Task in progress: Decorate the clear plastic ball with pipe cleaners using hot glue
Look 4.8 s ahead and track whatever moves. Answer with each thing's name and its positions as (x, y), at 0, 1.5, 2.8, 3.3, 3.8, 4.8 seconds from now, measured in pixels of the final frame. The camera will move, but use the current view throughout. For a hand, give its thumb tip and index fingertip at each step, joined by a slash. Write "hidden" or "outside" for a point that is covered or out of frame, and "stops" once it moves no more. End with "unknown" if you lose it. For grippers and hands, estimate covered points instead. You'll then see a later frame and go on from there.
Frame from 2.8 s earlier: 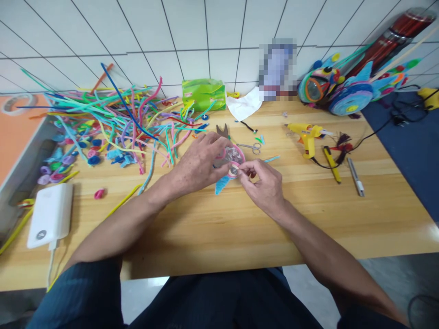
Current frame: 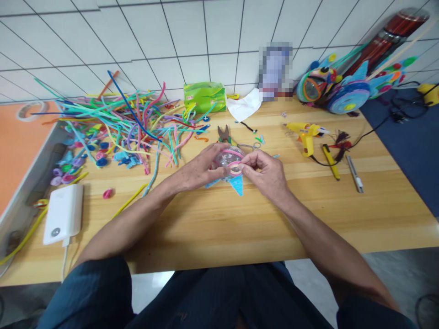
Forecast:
left hand: (235, 170)/(235, 151) (211, 139)/(209, 149) (214, 140)/(212, 142) (213, 141)/(212, 145) (215, 142)/(217, 144) (210, 143)/(208, 146)

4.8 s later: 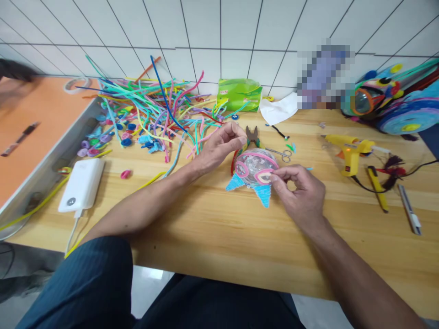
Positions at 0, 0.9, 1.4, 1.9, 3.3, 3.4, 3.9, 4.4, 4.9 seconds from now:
left hand: (248, 138)/(240, 143) (264, 167)/(270, 162) (267, 170)/(267, 160) (270, 176)/(270, 163) (269, 175)/(268, 162) (268, 174)/(270, 159) (267, 175)/(273, 164) (267, 165)/(271, 159) (266, 168)/(269, 148)
right hand: (272, 174)/(273, 178) (271, 173)/(271, 175) (270, 173)/(270, 174) (269, 173)/(271, 174) (271, 174)/(273, 177) (269, 174)/(272, 177) (269, 174)/(273, 176) (271, 171)/(274, 172) (270, 164)/(274, 161)

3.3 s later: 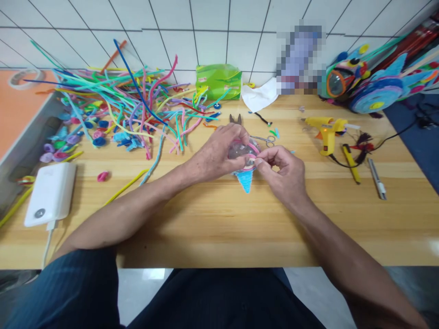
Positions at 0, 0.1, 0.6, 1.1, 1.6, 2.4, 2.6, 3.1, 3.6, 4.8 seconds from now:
left hand: (253, 160)/(251, 147) (252, 160)/(253, 144) (251, 160)/(257, 149) (250, 150)/(254, 144) (250, 154)/(252, 134) (249, 151)/(252, 137) (249, 151)/(252, 136) (251, 153)/(254, 137) (247, 152)/(252, 136) (249, 149)/(252, 138)
right hand: (256, 159)/(258, 162) (254, 159)/(257, 162) (253, 159)/(257, 161) (255, 157)/(258, 157) (253, 149)/(257, 146) (252, 147)/(253, 143) (253, 148)/(254, 143) (257, 151)/(255, 151) (254, 153)/(253, 155) (253, 154)/(249, 154)

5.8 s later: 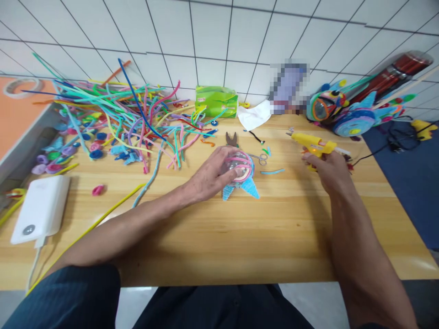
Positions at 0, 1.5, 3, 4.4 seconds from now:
yellow hot glue gun: (314, 144) (284, 170) (285, 172) hidden
left hand: (242, 169)/(243, 154) (241, 167)/(241, 167) (242, 166)/(241, 166) (242, 167)/(242, 161)
right hand: (301, 153)/(302, 152) (273, 185)/(268, 182) (276, 183)/(271, 183) unknown

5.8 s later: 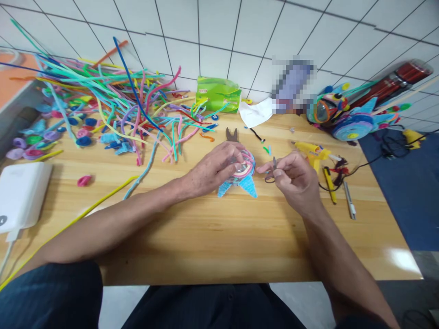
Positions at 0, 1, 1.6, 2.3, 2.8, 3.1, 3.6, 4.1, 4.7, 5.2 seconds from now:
small metal scissors: (270, 170) (269, 175) (269, 177) (264, 180) (260, 181) (254, 179) (270, 181) (266, 180) stops
right hand: (267, 168)/(277, 172) (261, 172)/(253, 172) (261, 173)/(253, 173) (258, 178)/(247, 177) (255, 179)/(248, 178) (255, 183)/(248, 176) (262, 180)/(257, 175) (258, 177)/(249, 176) stops

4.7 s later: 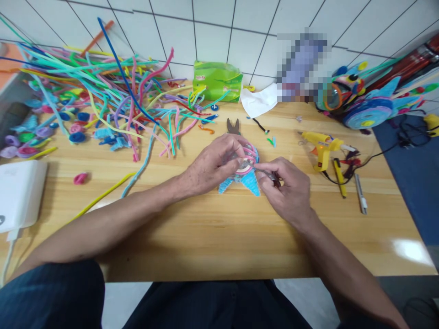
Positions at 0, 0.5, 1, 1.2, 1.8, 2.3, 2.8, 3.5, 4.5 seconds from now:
left hand: (247, 161)/(243, 162) (248, 162)/(243, 162) (245, 162)/(243, 161) (245, 163)/(243, 162) (247, 162)/(242, 161) (241, 152)/(243, 161) (246, 160)/(242, 161) (247, 159)/(240, 159) (249, 157)/(241, 160)

